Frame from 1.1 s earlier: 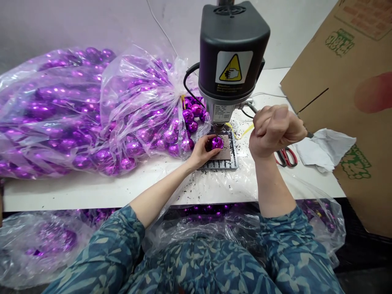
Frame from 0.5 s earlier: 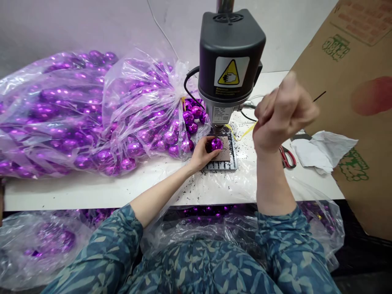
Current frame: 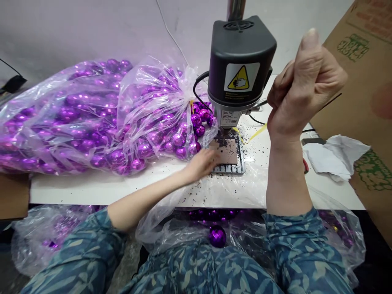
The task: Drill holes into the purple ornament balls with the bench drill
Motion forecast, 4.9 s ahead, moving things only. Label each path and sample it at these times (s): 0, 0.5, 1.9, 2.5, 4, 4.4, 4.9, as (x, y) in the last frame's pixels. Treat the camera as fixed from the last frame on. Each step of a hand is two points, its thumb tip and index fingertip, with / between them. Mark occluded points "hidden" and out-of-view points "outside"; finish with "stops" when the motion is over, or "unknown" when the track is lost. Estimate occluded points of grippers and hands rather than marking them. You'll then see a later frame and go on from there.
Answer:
purple ornament ball: hidden (204, 127) (223, 149) (224, 147) hidden hidden hidden
purple ornament ball: hidden hidden hidden hidden (201, 121) (205, 138) (217, 144)
bench drill feed lever: (263, 103) (263, 104) (263, 107) (260, 114) (265, 99) stops
left hand: (215, 165)/(219, 161) (203, 136)/(205, 125) (228, 155)/(221, 142) (228, 155)/(221, 142) (202, 132)/(206, 126) (203, 130)/(204, 129) (220, 146)/(209, 140)
right hand: (315, 35)/(280, 87) (338, 34)/(282, 91) (334, 57)/(277, 105) (295, 108)/(270, 138) (348, 12)/(283, 74) (324, 16)/(281, 75) (340, 19)/(281, 75)

